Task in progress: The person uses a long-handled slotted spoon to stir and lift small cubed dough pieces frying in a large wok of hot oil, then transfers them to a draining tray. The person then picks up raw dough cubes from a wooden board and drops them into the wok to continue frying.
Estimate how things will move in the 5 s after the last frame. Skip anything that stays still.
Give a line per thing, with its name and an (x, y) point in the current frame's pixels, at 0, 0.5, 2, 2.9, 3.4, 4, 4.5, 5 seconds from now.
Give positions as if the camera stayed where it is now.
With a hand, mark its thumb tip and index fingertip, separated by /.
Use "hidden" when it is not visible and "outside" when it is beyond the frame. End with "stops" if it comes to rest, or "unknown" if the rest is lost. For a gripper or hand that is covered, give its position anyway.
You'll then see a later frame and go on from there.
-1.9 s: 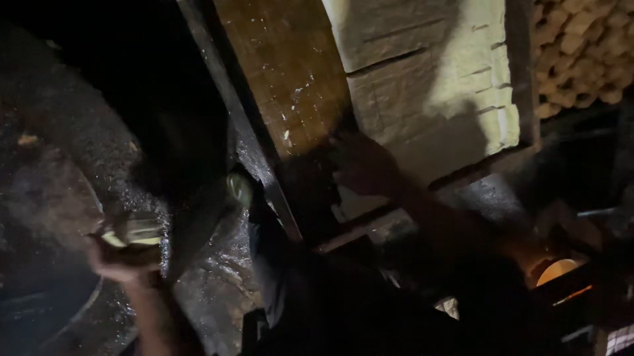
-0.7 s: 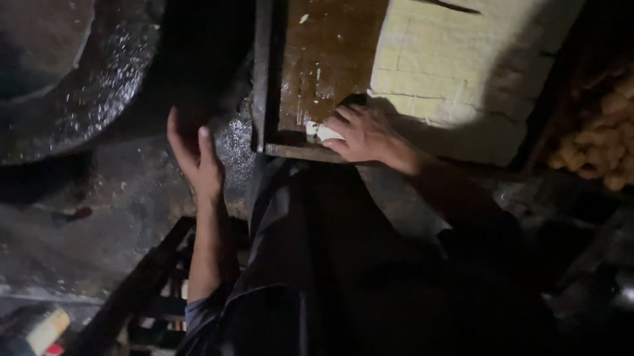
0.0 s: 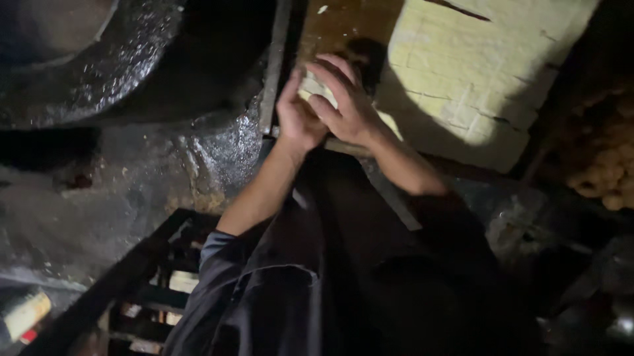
handful of pale dough cubes: (315, 89) (287, 94) (374, 39) (372, 68) (362, 67) (359, 76) (386, 42) outside
left hand: (293, 71)/(325, 69) (249, 74)/(288, 67) (354, 36)/(387, 38) (340, 36)/(384, 37) (333, 34)/(376, 35) (329, 43)/(370, 41) (349, 11)/(402, 8) outside
right hand: (323, 93)/(324, 71) (327, 152)/(330, 138) (345, 59)/(364, 25) outside outside outside outside (382, 5)/outside

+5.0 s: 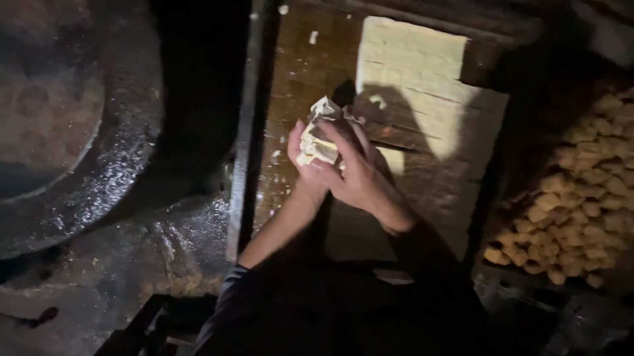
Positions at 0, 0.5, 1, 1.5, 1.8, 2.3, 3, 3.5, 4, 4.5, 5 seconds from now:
handful of pale dough cubes: (320, 136) (187, 108) (72, 118) hidden hidden hidden hidden hidden hidden hidden hidden
handful of pale dough cubes: hidden hidden hidden hidden hidden (453, 47) (398, 36) (444, 59) (330, 111) (335, 125) (335, 145)
left hand: (298, 122)/(332, 110) (182, 98)/(211, 78) (19, 95)/(49, 80) (90, 113)/(57, 102) (253, 170)/(221, 129) (336, 187)/(320, 147) (337, 188)/(322, 147) (331, 137)/(317, 116) (302, 105)/(335, 89) (302, 108)/(331, 94) (304, 126)/(331, 114)
right hand: (320, 166)/(327, 125) (158, 139)/(169, 93) (281, 164)/(289, 142) (385, 134)/(411, 115) (436, 43)/(471, 27) (459, 32)/(466, 25) (394, 33)/(421, 20) (472, 55)/(448, 33) (364, 119)/(399, 92) (418, 50)/(420, 29) (387, 42)/(404, 18)

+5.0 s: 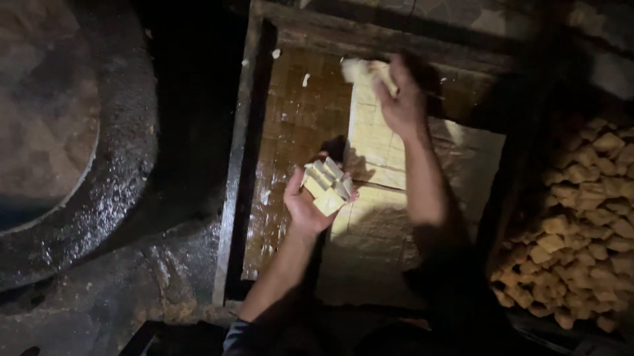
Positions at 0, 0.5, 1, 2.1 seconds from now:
handful of pale dough cubes: (327, 185) (311, 195) (274, 185) (303, 182)
left hand: (296, 166)/(323, 153) (275, 170)/(312, 163) (251, 156)/(283, 161) (263, 169)/(302, 152)
right hand: (380, 82)/(396, 59) (388, 59)/(403, 46) (349, 64)/(367, 50) (346, 113)/(352, 92)

